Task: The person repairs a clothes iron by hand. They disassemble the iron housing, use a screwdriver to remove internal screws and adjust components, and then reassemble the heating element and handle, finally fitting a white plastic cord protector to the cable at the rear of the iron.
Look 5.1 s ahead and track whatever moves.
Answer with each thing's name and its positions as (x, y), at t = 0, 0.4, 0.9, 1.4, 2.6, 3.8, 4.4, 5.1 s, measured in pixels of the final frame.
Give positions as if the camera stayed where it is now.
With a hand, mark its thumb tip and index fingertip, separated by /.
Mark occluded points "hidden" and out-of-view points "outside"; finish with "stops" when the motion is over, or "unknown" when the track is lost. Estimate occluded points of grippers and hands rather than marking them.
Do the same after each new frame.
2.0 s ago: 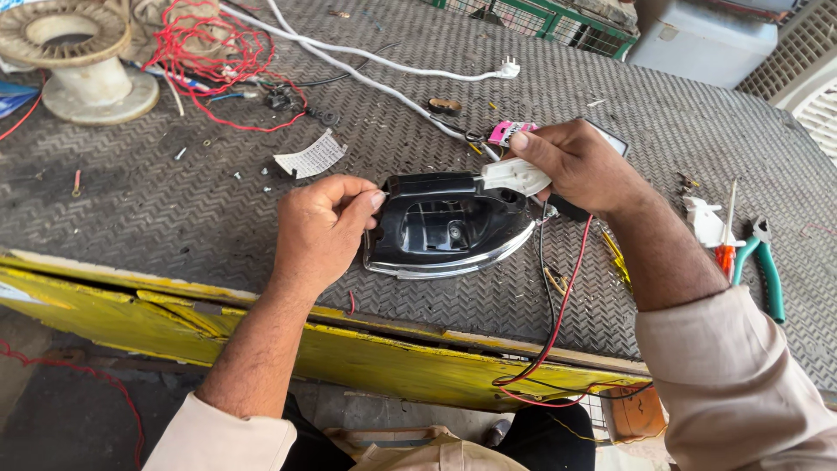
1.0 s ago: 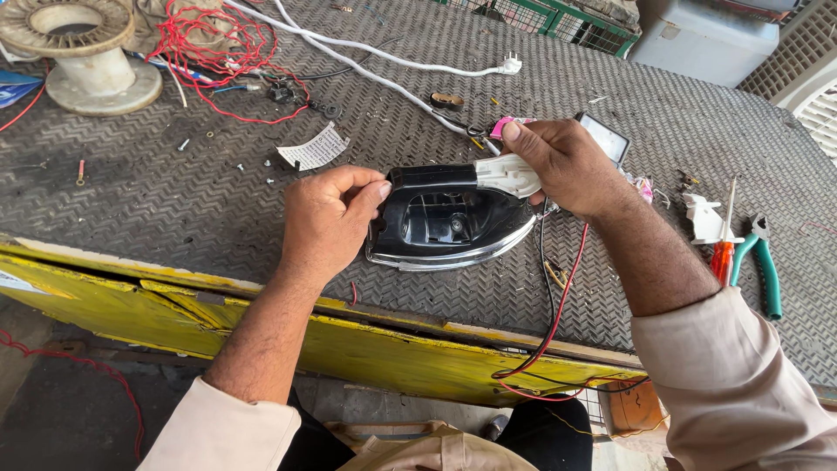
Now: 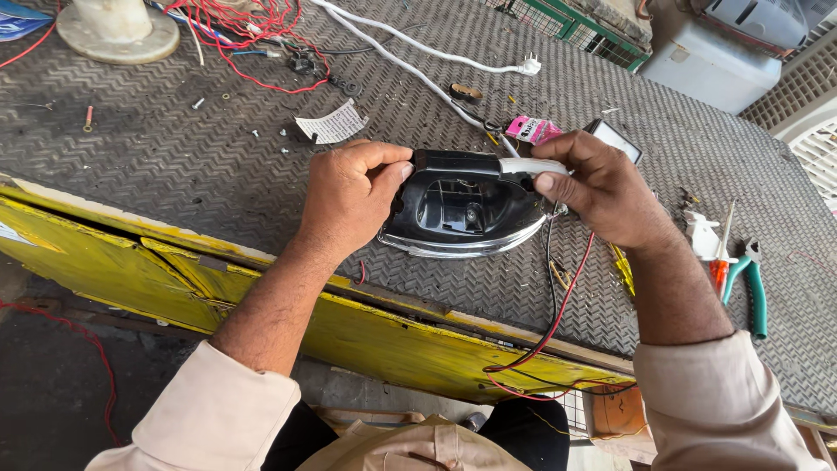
white plastic handle cover: (531, 166) (528, 168) (525, 169) (522, 168) (521, 173) (539, 157) (572, 144) (555, 144)
right hand: (540, 182)/(530, 157) (549, 184)/(535, 161) (536, 192)/(534, 156) (533, 194)/(526, 159) (534, 210)/(528, 159) (553, 181)/(539, 148) (613, 150)/(575, 138) (595, 129)/(563, 140)

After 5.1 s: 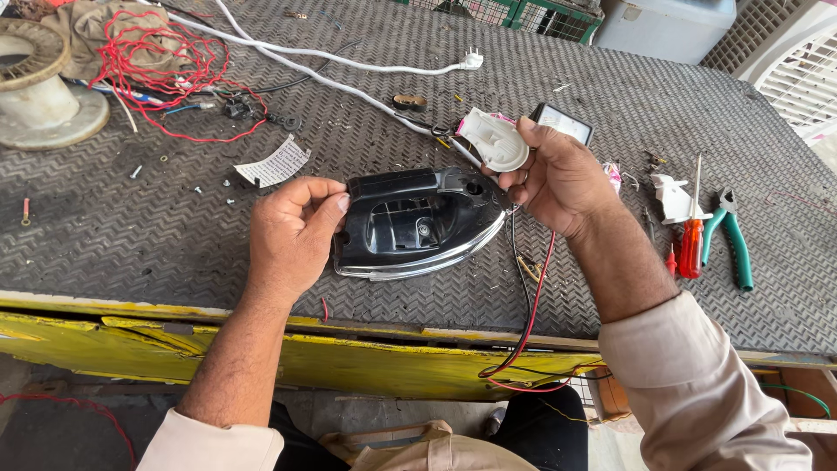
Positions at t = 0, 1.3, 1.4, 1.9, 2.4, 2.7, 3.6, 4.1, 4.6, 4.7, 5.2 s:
white plastic handle cover: (494, 140) (512, 137) (513, 138) (524, 130) (532, 97) (522, 108) (521, 118) (523, 120) (526, 133) (527, 134) (508, 129)
black clothes iron: (413, 224) (417, 222) (421, 220) (429, 214) (450, 208) (448, 212) (439, 211) stops
left hand: (344, 201)/(344, 194) (342, 199)/(342, 192) (342, 198)/(341, 191) (337, 179)/(330, 167) (479, 167)/(474, 164) (478, 170)/(474, 167) (477, 172)/(471, 168) stops
right hand: (528, 119)/(503, 134) (548, 131)/(506, 125) (552, 129)/(507, 123) (560, 123)/(517, 122) (559, 105)/(529, 102) (552, 112)/(519, 106) (558, 103)/(515, 116) (562, 120)/(513, 113) (569, 128)/(506, 118) (569, 128)/(508, 119) (548, 110)/(503, 128)

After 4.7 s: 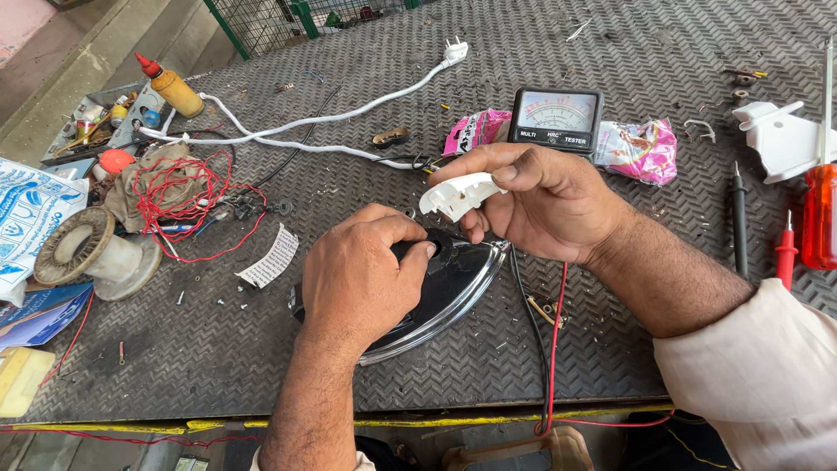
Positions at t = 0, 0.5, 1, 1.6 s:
white plastic handle cover: (459, 195) (448, 187) (451, 181) (451, 146)
left hand: (429, 249)/(421, 242) (427, 250)/(421, 240) (426, 247)/(422, 244) (444, 256)/(409, 223)
right hand: (505, 171)/(438, 180) (485, 147)/(449, 182) (485, 145)/(459, 182) (480, 166)/(459, 130)

